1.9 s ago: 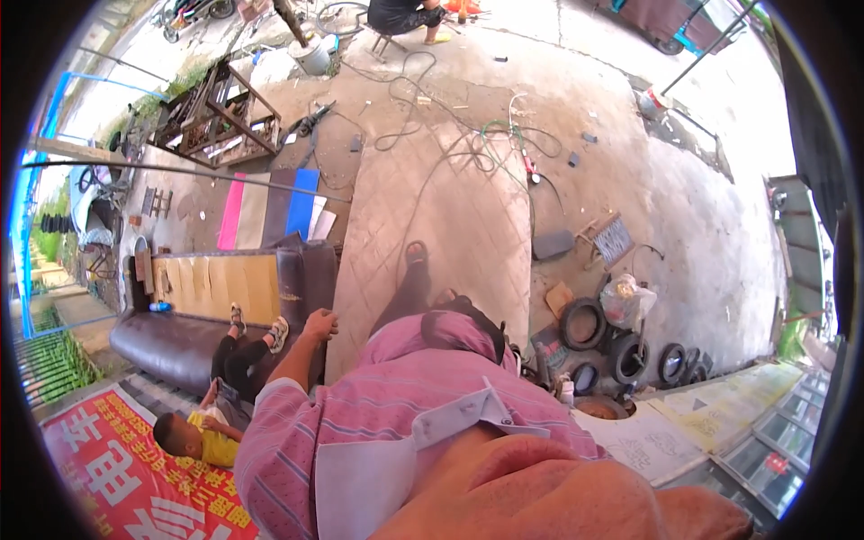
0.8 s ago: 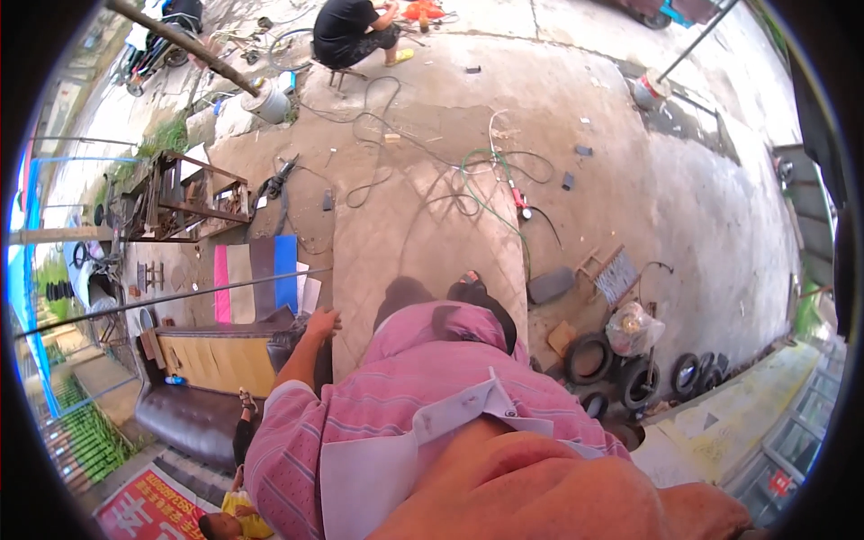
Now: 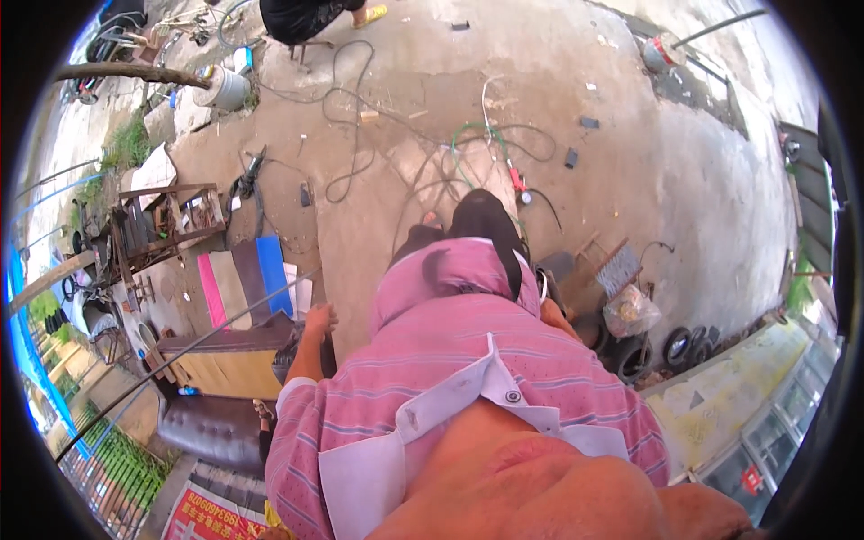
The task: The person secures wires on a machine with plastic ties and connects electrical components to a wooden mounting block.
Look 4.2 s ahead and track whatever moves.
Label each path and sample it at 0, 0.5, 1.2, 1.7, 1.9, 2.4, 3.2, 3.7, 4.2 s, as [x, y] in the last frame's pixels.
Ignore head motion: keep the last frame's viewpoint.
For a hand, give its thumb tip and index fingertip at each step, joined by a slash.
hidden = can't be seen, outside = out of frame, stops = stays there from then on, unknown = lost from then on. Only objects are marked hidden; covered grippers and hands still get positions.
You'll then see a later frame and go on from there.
portable welding machine: [545, 286] [570, 210] [589, 128] [598, 64] [599, 42] outside outside outside outside
white plastic tie strap: [543, 285] hidden hidden hidden hidden [611, 6] outside outside outside
left hand: [331, 304]/[331, 307] [361, 179]/[359, 185] [395, 55]/[392, 63] outside outside outside outside outside outside
right hand: [527, 308]/[534, 310] [546, 233]/[547, 233] [573, 139]/[576, 142] [578, 79]/[580, 85] [583, 57]/[585, 63] [604, 10]/[609, 15] outside outside outside

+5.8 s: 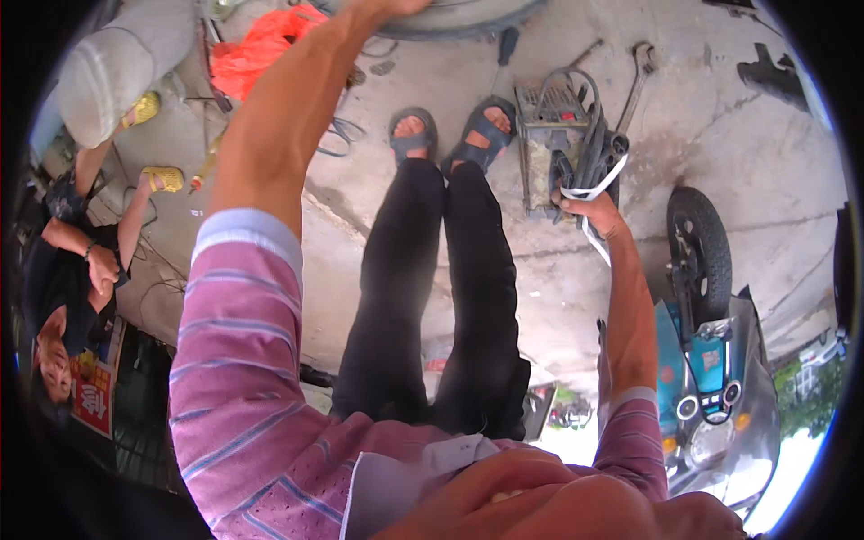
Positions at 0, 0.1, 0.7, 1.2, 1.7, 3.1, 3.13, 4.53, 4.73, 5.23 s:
gray metal wheel with tire: [439, 11] outside [316, 301] [331, 388] [414, 387] [345, 387] [342, 387] [268, 391] [262, 385] [245, 379]
portable welding machine: [556, 146] [557, 147] [579, 228] [623, 311] [564, 379] [223, 331] [219, 329] [174, 364] stops
white plastic tie strap: [594, 193] [592, 194] [627, 257] [678, 336] hidden [165, 325] [161, 325] hidden hidden hidden
bundle of black cables: [594, 159] [594, 162] [625, 221] [686, 339] hidden [199, 331] [195, 329] [161, 362] [158, 362] [154, 361]
left hand: outside outside [312, 334]/[314, 324] [329, 394]/[342, 386] [408, 411]/[418, 403] [348, 411]/[348, 407] [342, 408]/[341, 404] [271, 410]/[271, 406] [262, 402]/[263, 398] [241, 388]/[242, 385]
right hand: [562, 208]/[559, 190] [561, 206]/[560, 190] [602, 247]/[592, 249] [635, 328]/[626, 329] [578, 394]/[578, 382] [216, 343]/[231, 331] [212, 341]/[226, 327] [167, 372]/[167, 357] [164, 371]/[164, 357] [173, 372]/[175, 361]

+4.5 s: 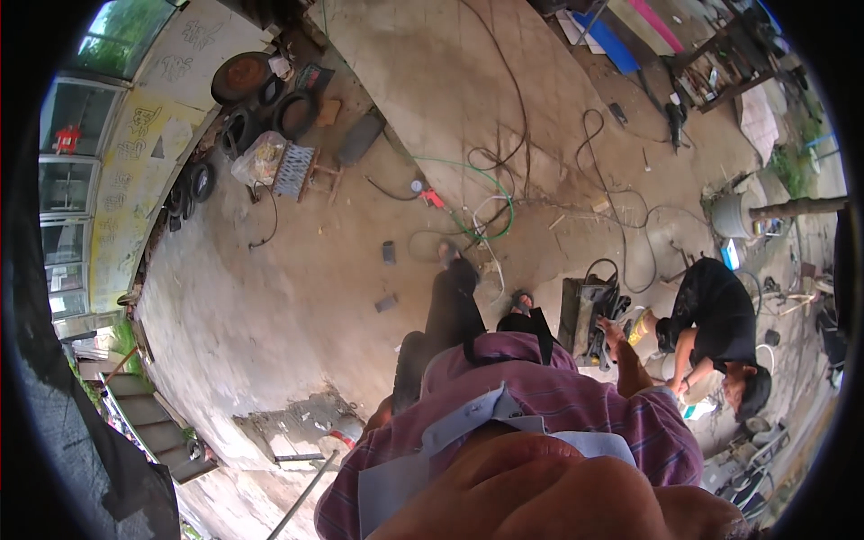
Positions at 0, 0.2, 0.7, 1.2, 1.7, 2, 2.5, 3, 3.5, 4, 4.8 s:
gray metal wheel with tire: [409, 369] [395, 337] [338, 234] [304, 129] [297, 57] [295, 32] outside outside outside outside outside
portable welding machine: [583, 319] [577, 290] [540, 220] [507, 125] [487, 39] [449, 24] [410, 6] outside outside stops
bundle of black cables: [606, 310] [600, 280] [568, 191] [525, 107] [505, 20] [460, 6] outside outside outside outside outside
left hand: [396, 391]/[408, 394] [384, 357]/[396, 362] [336, 245]/[347, 254] [292, 134]/[299, 150] [287, 62]/[292, 75] [292, 34]/[294, 46] outside outside outside outside outside
right hand: [597, 317]/[599, 323] [589, 286]/[593, 292] [534, 227]/[541, 243] [509, 114]/[515, 136] [491, 23]/[496, 44] [442, 8]/[454, 35] outside/[394, 10] outside outside outside outside

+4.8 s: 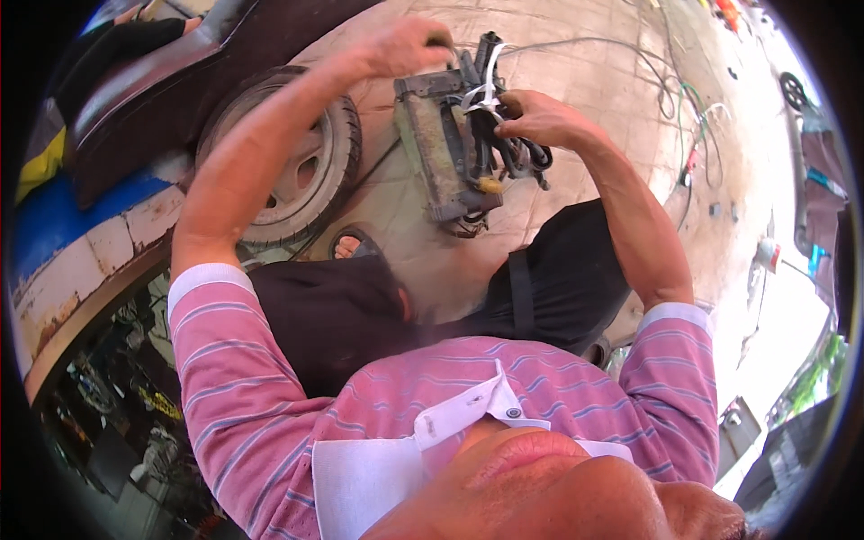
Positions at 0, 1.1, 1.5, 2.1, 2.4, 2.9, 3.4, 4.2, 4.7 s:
white plastic tie strap: [486, 92] [501, 83] [503, 86] [501, 83] [504, 78] [496, 88] [492, 91] stops
left hand: [446, 58]/[446, 50] [484, 103]/[490, 97] [487, 110]/[496, 102] [488, 111]/[502, 101] [492, 109]/[503, 102] [485, 105]/[490, 98] [476, 101]/[480, 94] [474, 95]/[479, 88] [472, 89]/[470, 84]
right hand: [502, 130]/[505, 118] [494, 109]/[494, 119] [507, 128]/[514, 125] [505, 125]/[512, 127] [506, 125]/[512, 123] [499, 117]/[507, 113] [503, 119]/[511, 116] [503, 116]/[507, 108] [499, 113]/[504, 114]

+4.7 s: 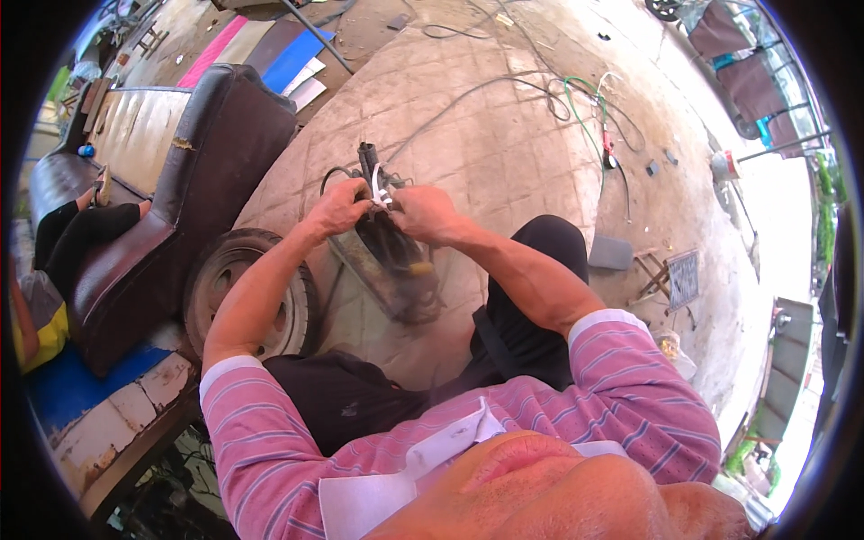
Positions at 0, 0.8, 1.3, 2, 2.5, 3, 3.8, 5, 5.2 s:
white plastic tie strap: [379, 196] [368, 196] [374, 195] [377, 196] [387, 186] [381, 193] [394, 172] [361, 201] [368, 195]
left hand: [368, 204]/[366, 199] [349, 188]/[354, 198] [369, 196]/[372, 202] [349, 172]/[350, 183] [393, 209]/[383, 201] [359, 206]/[351, 199] [383, 198]/[387, 188] [353, 202]/[356, 191] [375, 215]/[374, 205]
right hand: [394, 213]/[401, 211] [393, 212]/[395, 193] [395, 212]/[400, 200] [387, 212]/[395, 202] [392, 201]/[394, 200] [399, 199]/[392, 197] [388, 205]/[389, 191] [385, 194]/[389, 188] [385, 194]/[389, 188]

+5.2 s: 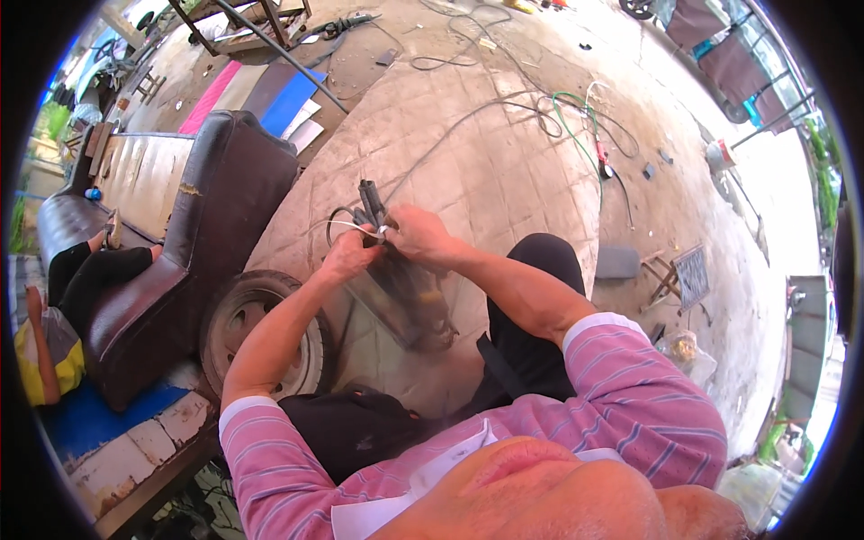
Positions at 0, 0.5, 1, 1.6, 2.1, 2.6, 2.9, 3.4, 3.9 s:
white plastic tie strap: [373, 231] [384, 229] [391, 232] [386, 217] [389, 223] [361, 231] [387, 226] [362, 161] [337, 151]
bundle of black cables: [385, 243] [385, 243] [400, 237] [394, 235] [387, 238] [394, 235] [396, 231] [396, 207] [394, 203]
left hand: [381, 250]/[379, 240] [363, 250]/[359, 247] [368, 294]/[375, 291] [361, 257]/[364, 249] [367, 250]/[366, 244] [374, 245]/[365, 247] [377, 238]/[376, 245] [352, 193]/[353, 214] [339, 180]/[350, 191]
right hand: [388, 229]/[392, 223] [396, 226]/[401, 226] [415, 212]/[415, 217] [403, 177]/[402, 183] [393, 177]/[384, 187] [366, 197]/[367, 212] [389, 198]/[386, 197] [384, 244]/[395, 229] [383, 258]/[388, 244]

